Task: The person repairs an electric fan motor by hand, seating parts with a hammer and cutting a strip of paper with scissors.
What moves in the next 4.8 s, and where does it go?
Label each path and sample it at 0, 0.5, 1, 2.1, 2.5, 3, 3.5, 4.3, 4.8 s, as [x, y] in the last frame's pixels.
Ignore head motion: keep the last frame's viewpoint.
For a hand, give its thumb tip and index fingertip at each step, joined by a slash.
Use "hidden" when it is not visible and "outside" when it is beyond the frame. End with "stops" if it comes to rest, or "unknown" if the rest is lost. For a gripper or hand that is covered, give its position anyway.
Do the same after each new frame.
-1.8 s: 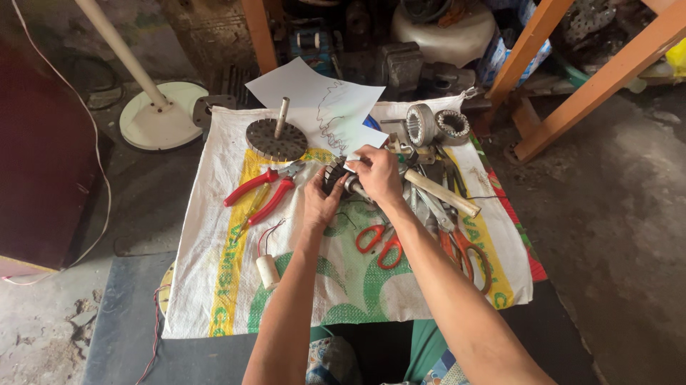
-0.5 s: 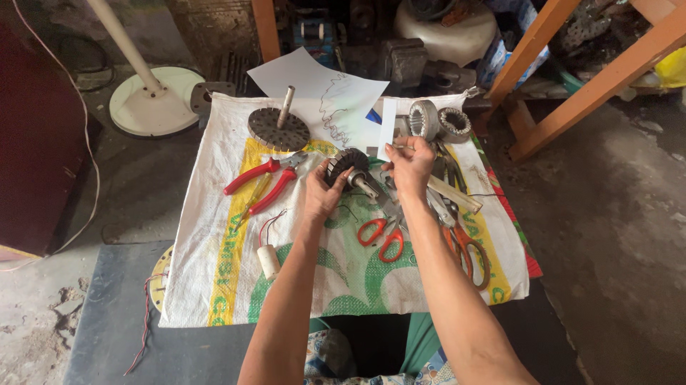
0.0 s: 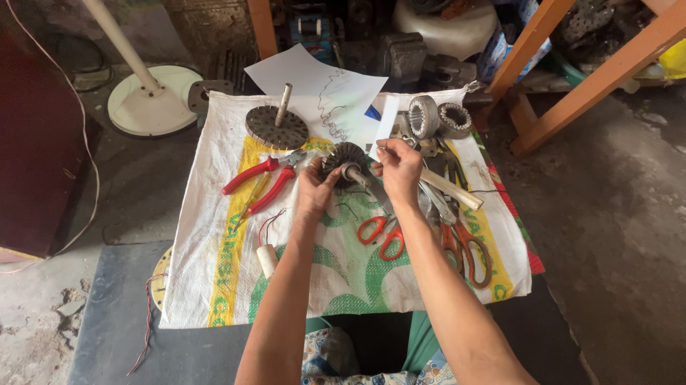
dark slotted motor stator with shaft: [345, 166] [343, 164] [344, 170] [340, 171] [345, 169] [355, 183] [366, 183] stops
white paper strip: [384, 128] [371, 129] [349, 155] [325, 154] [375, 154] [384, 169] [405, 173] [388, 182] [390, 175]
left hand: [342, 169]/[336, 160] [345, 172]/[342, 160] [348, 174]/[344, 162] [348, 176]/[345, 165] [350, 177]/[346, 168] [366, 187]/[356, 171] [371, 208]/[364, 189] [374, 199]/[372, 195] [376, 203]/[375, 197]
right hand: [378, 149]/[377, 144] [364, 150]/[374, 130] [359, 150]/[361, 146] [353, 154]/[358, 154] [366, 153]/[370, 151] [380, 170]/[380, 164] [388, 192]/[392, 184] [387, 201]/[386, 195] [384, 208]/[385, 202]

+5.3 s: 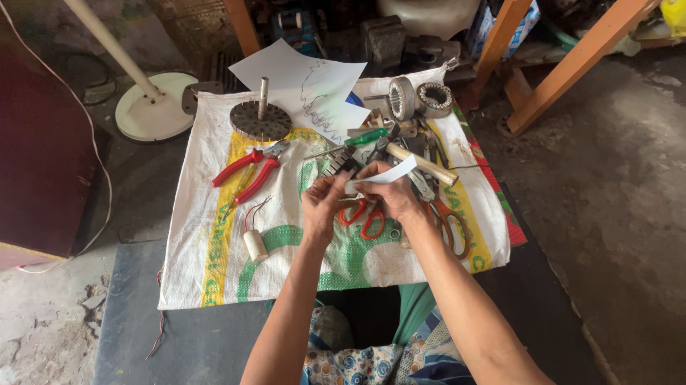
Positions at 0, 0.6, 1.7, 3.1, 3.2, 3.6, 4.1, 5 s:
dark slotted motor stator with shaft: [342, 165] [342, 165] [342, 165] [338, 162] [336, 162] [330, 161] stops
white paper strip: [384, 175] [382, 177] [385, 177] [351, 164] [348, 164] [339, 160] stops
left hand: [342, 180]/[346, 180] [344, 187]/[345, 183] [345, 178]/[344, 178] [337, 179]/[331, 156] [334, 172]/[327, 156] [332, 167]/[321, 171] [330, 167]/[321, 167] [329, 170]/[320, 163]
right hand: [358, 186]/[363, 178] [356, 194]/[356, 181] [358, 192]/[357, 187] [357, 166]/[360, 165] [357, 166]/[357, 165] [350, 162]/[349, 161] [341, 160]/[341, 156] [339, 169]/[336, 156]

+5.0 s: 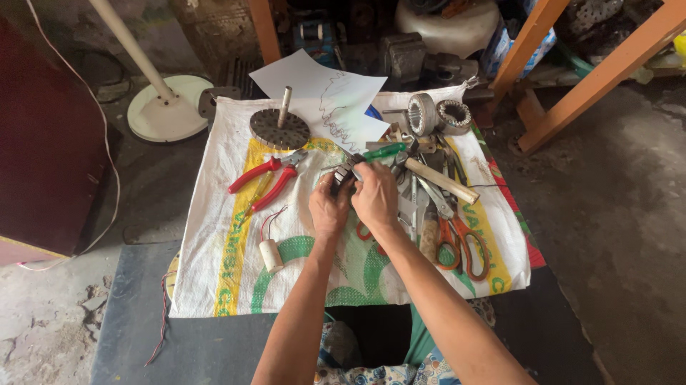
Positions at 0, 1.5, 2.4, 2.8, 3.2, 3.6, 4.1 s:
dark slotted motor stator with shaft: [345, 174] [351, 177] [355, 174] [358, 174] [360, 177] [359, 180] [357, 182]
white paper strip: [357, 173] [366, 181] [370, 181] [373, 183] [375, 186] [370, 181] [398, 141]
left hand: [350, 182]/[341, 174] [350, 186]/[343, 157] [349, 189]/[346, 157] [349, 190]/[348, 159] [353, 189]/[351, 159] [357, 189]/[350, 169] [361, 187]/[340, 176]
right hand: [360, 182]/[358, 169] [359, 184]/[368, 178] [364, 185]/[372, 178] [365, 186]/[372, 179] [369, 188]/[377, 182] [370, 189]/[378, 185] [393, 156]/[400, 161]

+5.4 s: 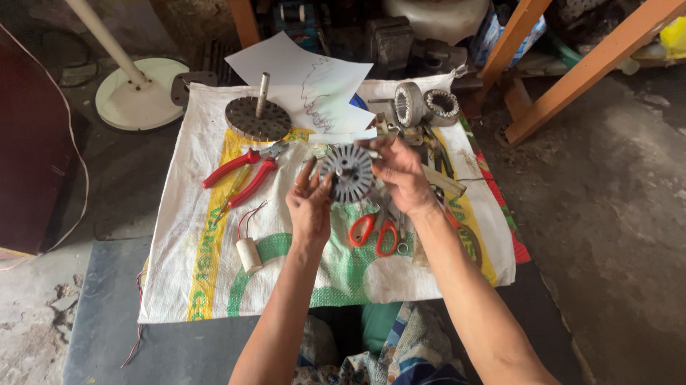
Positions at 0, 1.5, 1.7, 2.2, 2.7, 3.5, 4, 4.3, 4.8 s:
dark slotted motor stator with shaft: [346, 173] [353, 192] [352, 193] [355, 191] [351, 192] [354, 193] [356, 198] [362, 200] [363, 198]
white paper strip: [342, 137] [342, 137] [342, 137] [342, 137] [334, 154] [379, 139] [391, 152] [390, 155] [359, 166]
left hand: [328, 182]/[313, 159] [331, 196]/[330, 170] [329, 200]/[331, 171] [330, 197]/[331, 173] [328, 196]/[331, 171] [328, 201]/[332, 173] [330, 195]/[323, 177] [346, 199]/[318, 177] [363, 175]/[360, 167]
right hand: [375, 164]/[375, 147] [362, 187]/[360, 177] [357, 201]/[354, 183] [368, 140]/[368, 130] [357, 143]/[359, 140] [380, 172]/[380, 161] [379, 175]/[382, 171] [379, 176]/[380, 174] [371, 195]/[365, 192]

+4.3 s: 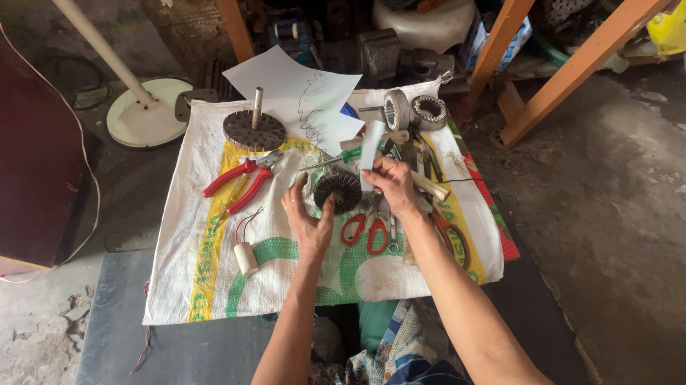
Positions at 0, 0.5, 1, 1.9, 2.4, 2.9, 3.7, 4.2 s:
white paper strip: [371, 153] [341, 163] [343, 190] [356, 201] [367, 200] [359, 196] [348, 195] [350, 180]
left hand: [332, 196]/[304, 176] [345, 172]/[343, 165] [348, 195]/[345, 189] [351, 199]/[349, 191] [348, 183]/[346, 183] [347, 185]/[346, 182] [342, 188]/[338, 181] [340, 194]/[330, 178]
right hand: [364, 174]/[365, 172] [355, 192]/[349, 189] [354, 205]/[351, 181] [354, 204]/[349, 196] [372, 190]/[390, 158] [357, 195]/[358, 193] [355, 199]/[357, 201] [351, 183]/[358, 187]

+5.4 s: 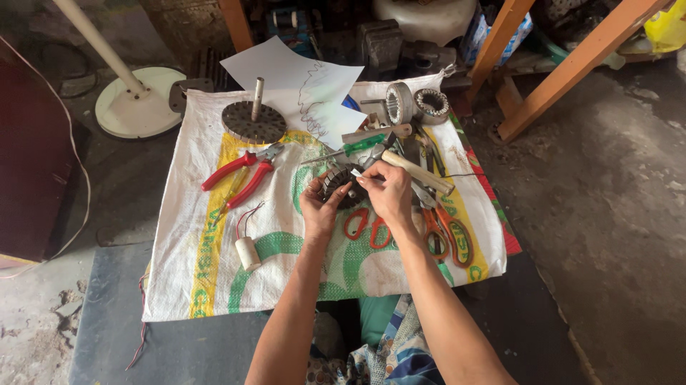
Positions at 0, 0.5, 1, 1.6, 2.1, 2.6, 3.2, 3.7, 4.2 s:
right hand: [360, 178]/[365, 178] [359, 177]/[362, 174] [358, 177]/[360, 174] [358, 172]/[359, 169] [354, 170]/[356, 171] [352, 176]/[355, 176] [347, 188]/[362, 183] [351, 174]/[357, 172] [349, 182]/[365, 179]

